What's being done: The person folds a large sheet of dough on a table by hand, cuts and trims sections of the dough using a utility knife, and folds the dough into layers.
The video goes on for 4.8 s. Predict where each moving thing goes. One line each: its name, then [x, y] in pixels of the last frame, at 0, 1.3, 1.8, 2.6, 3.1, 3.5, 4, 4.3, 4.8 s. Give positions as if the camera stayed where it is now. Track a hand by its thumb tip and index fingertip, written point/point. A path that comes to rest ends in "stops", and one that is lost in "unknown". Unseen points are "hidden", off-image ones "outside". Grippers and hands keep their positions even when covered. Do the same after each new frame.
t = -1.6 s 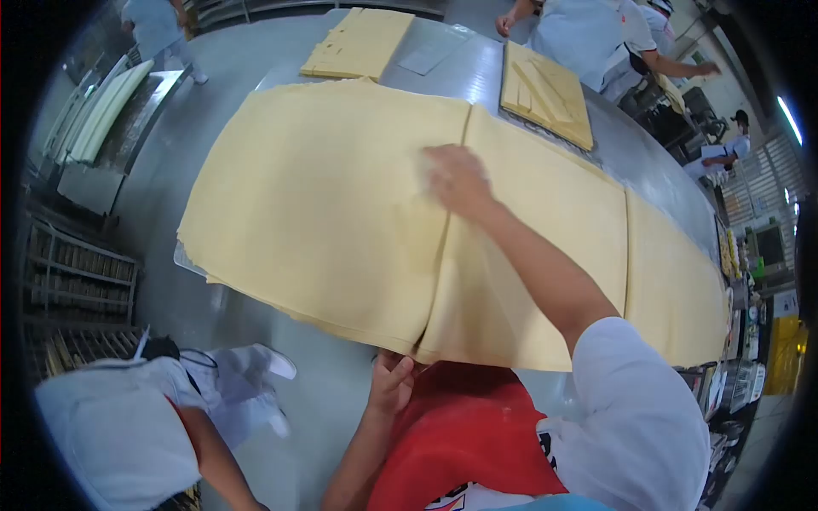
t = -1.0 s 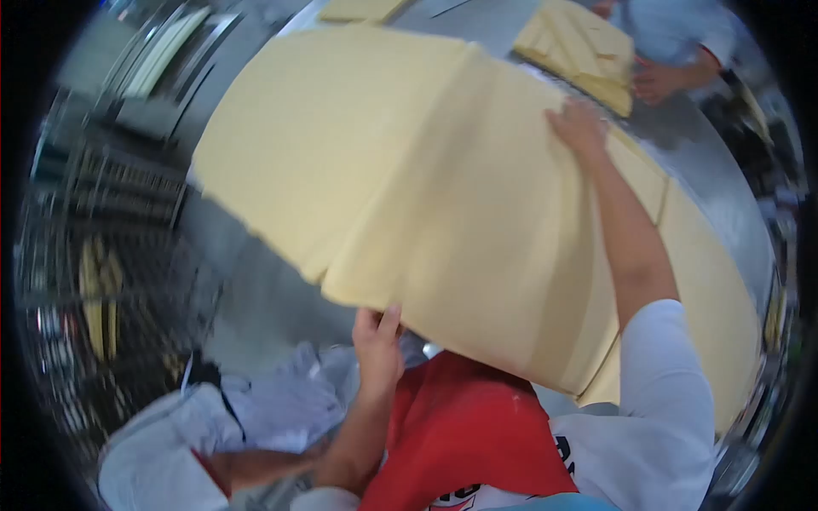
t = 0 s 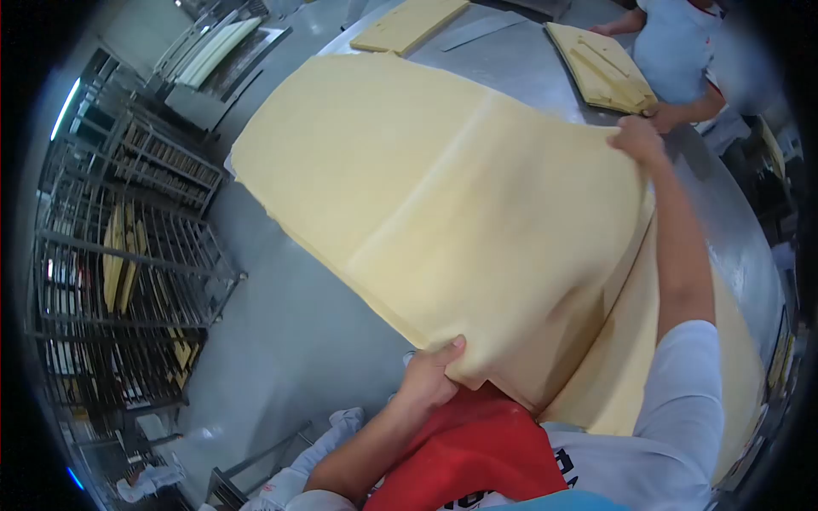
large yellow dough sheet: [454, 224] [443, 205] [461, 212] [410, 232] [491, 249] [569, 288] [596, 306] [593, 296] [584, 245]
left hand: [461, 341]/[461, 324] [419, 289]/[418, 281] [445, 306]/[448, 299] [434, 317]/[451, 321] [487, 392]/[480, 361] [488, 340]/[482, 331] [544, 378]/[537, 362] [550, 383]/[544, 367] [577, 336]/[569, 318]
right hand: [614, 143]/[620, 128] [509, 82]/[523, 81] [581, 120]/[590, 120] [400, 232]/[389, 205] [525, 234]/[512, 202] [654, 219]/[650, 204] [694, 258]/[687, 252] [694, 281]/[690, 272] [648, 191]/[651, 189]

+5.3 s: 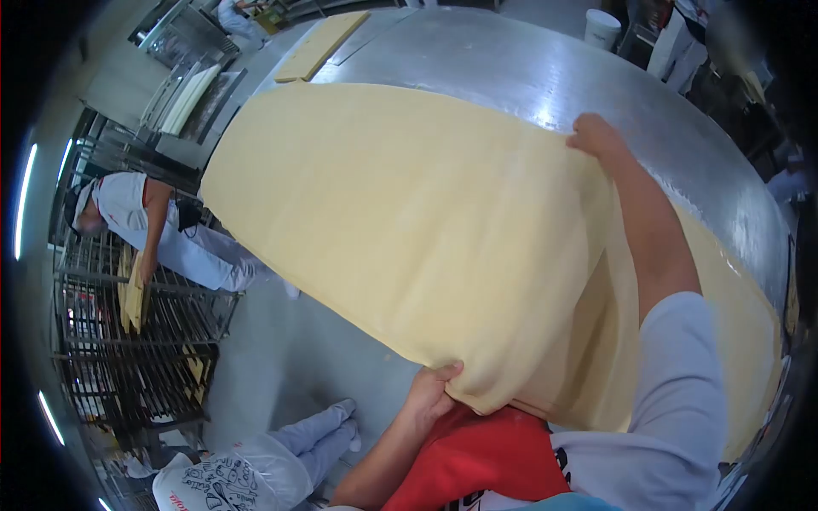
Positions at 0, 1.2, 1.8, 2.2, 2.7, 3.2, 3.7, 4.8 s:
large yellow dough sheet: [441, 230] [408, 148] [425, 144] [406, 154] [392, 127] [515, 168] [532, 171] [502, 183]
left hand: [463, 363]/[463, 345] [388, 229]/[388, 225] [409, 226]/[409, 225] [417, 223]/[429, 225] [468, 257]/[474, 258] [503, 275]/[488, 252] [477, 250]/[465, 247] [519, 233]/[507, 230]
right hand: [568, 141]/[578, 130] [467, 53]/[480, 51] [461, 82]/[462, 65] [439, 105]/[429, 85] [364, 221]/[348, 204] [541, 121]/[561, 105] [573, 100]/[573, 87] [543, 85]/[550, 78]

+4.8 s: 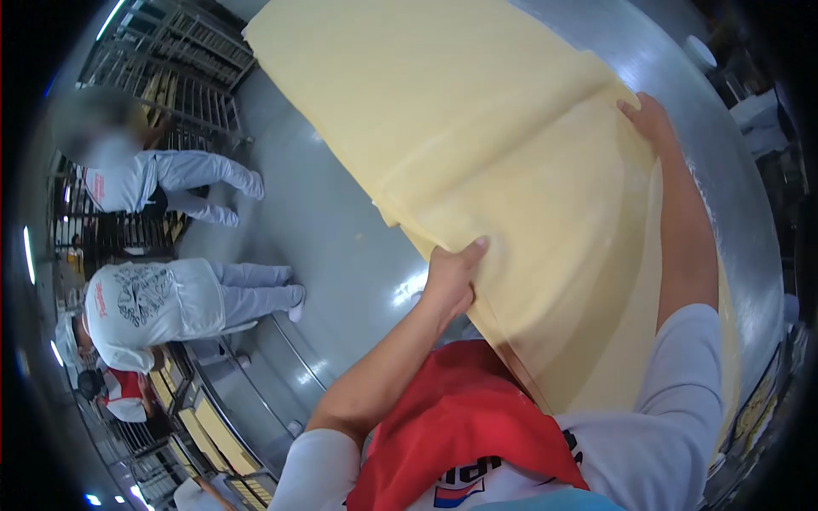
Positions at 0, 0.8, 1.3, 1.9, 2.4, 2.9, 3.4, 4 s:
large yellow dough sheet: [511, 172] [567, 228] [553, 206] [510, 239] [499, 322] [452, 299] [502, 443] [489, 447]
left hand: [486, 238]/[481, 225] [510, 356]/[519, 350] [491, 327]/[501, 323] [473, 365]/[483, 365] [454, 405]/[464, 404] [470, 467]/[478, 446] [407, 468]/[414, 450] [430, 481]/[434, 462]
right hand: [622, 102]/[636, 101] [694, 209]/[703, 203] [667, 161]/[677, 165] [626, 174]/[641, 150] [373, 345]/[361, 310] [611, 388]/[643, 371] [613, 405]/[634, 392] [627, 401]/[646, 389]

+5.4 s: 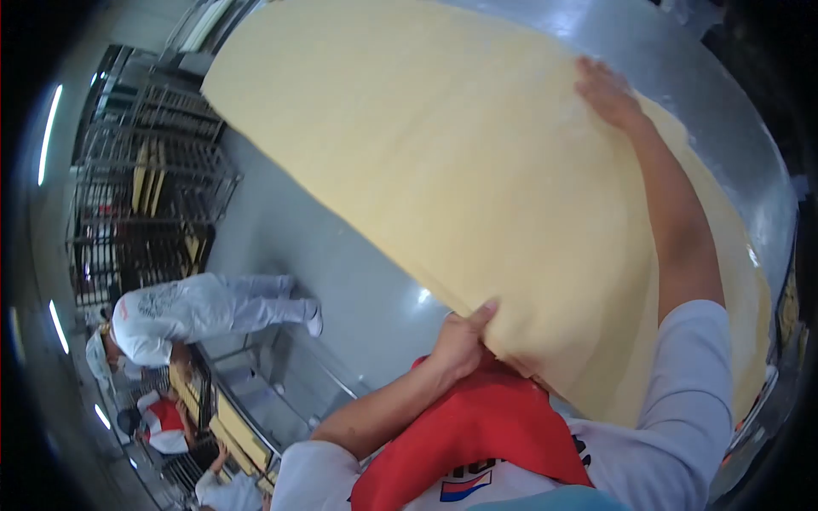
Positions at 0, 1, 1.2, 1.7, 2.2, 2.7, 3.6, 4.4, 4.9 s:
large yellow dough sheet: [473, 179] [435, 107] [465, 111] [535, 142] [556, 130] [540, 145] [531, 135] [502, 147] [579, 176]
left hand: [490, 300]/[497, 295] [483, 280]/[483, 245] [417, 190]/[450, 186] [475, 248]/[481, 232] [530, 262]/[518, 238] [509, 278]/[535, 270] [525, 275]/[524, 267] [552, 310]/[556, 298] [597, 323]/[583, 294]
right hand: [579, 86]/[582, 62] [571, 101]/[585, 94] [497, 84]/[487, 68] [619, 78]/[629, 70] [657, 48]/[665, 45] [657, 80]/[665, 78] [615, 53]/[620, 46] [431, 267]/[409, 236] [721, 192]/[730, 177]

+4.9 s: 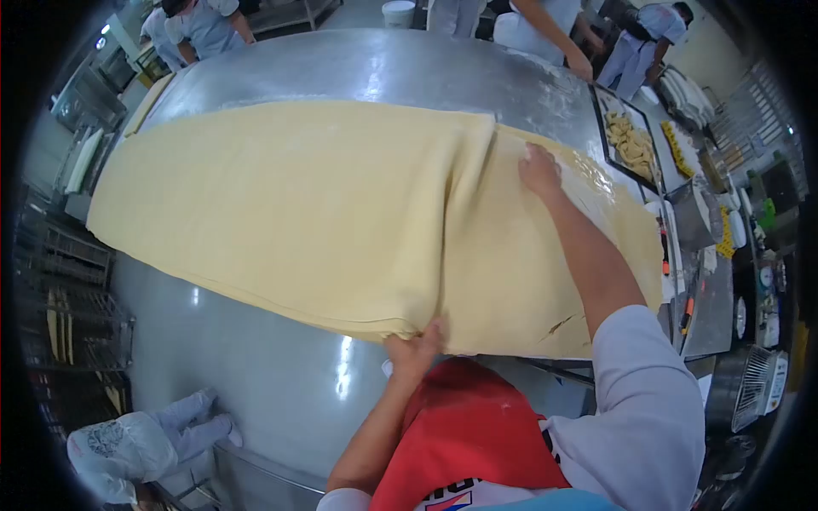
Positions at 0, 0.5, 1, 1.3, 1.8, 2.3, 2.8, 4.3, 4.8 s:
large yellow dough sheet: [377, 217] [425, 220] [445, 218] [437, 218] [413, 218] [393, 246] [384, 240] [525, 236] [492, 236]
left hand: [437, 320]/[418, 306] [402, 296]/[372, 280] [422, 301]/[400, 287] [457, 325]/[456, 318] [430, 308]/[437, 296] [441, 332]/[432, 324] [452, 342]/[451, 334] [535, 304]/[519, 291] [536, 333]/[531, 324]
right hand: [521, 160]/[527, 144] [513, 147]/[521, 143] [526, 126]/[531, 123] [560, 135]/[564, 130] [470, 133]/[466, 111] [419, 220]/[395, 196] [371, 368]/[340, 351] [609, 200]/[612, 192] [591, 167]/[592, 157]

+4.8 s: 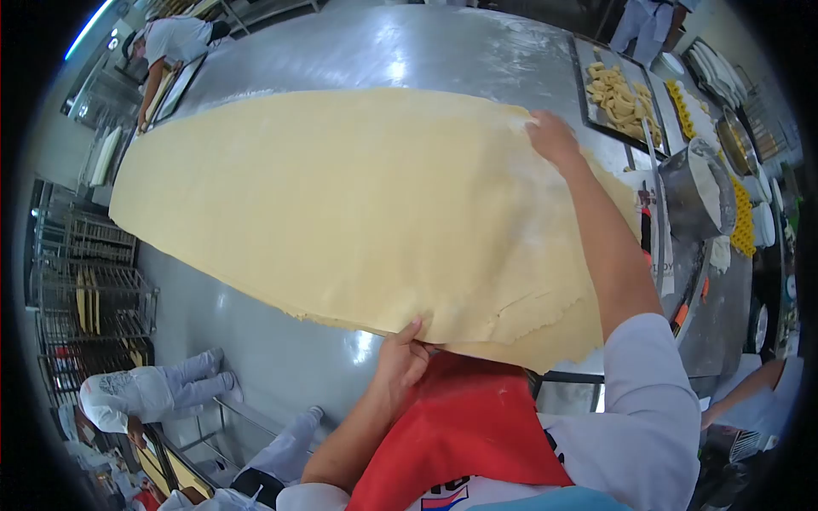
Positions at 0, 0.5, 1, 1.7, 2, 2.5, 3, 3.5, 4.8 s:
large yellow dough sheet: [371, 211] [353, 214] [346, 228] [323, 241] [298, 251] [304, 237] [342, 249] [365, 192] [365, 192]
left hand: [417, 318]/[421, 307] [452, 312]/[445, 298] [432, 328]/[429, 315] [390, 317]/[400, 315] [391, 318]/[404, 315] [341, 301]/[348, 299] [385, 310]/[381, 292] [462, 303]/[463, 259] [237, 284]/[223, 267]
right hand: [528, 125]/[536, 113] [493, 113]/[510, 116] [493, 99]/[503, 86] [475, 342]/[455, 319] [405, 346]/[394, 319] [429, 340]/[416, 322] [469, 353]/[462, 338] [497, 175]/[517, 147] [662, 252]/[673, 246]

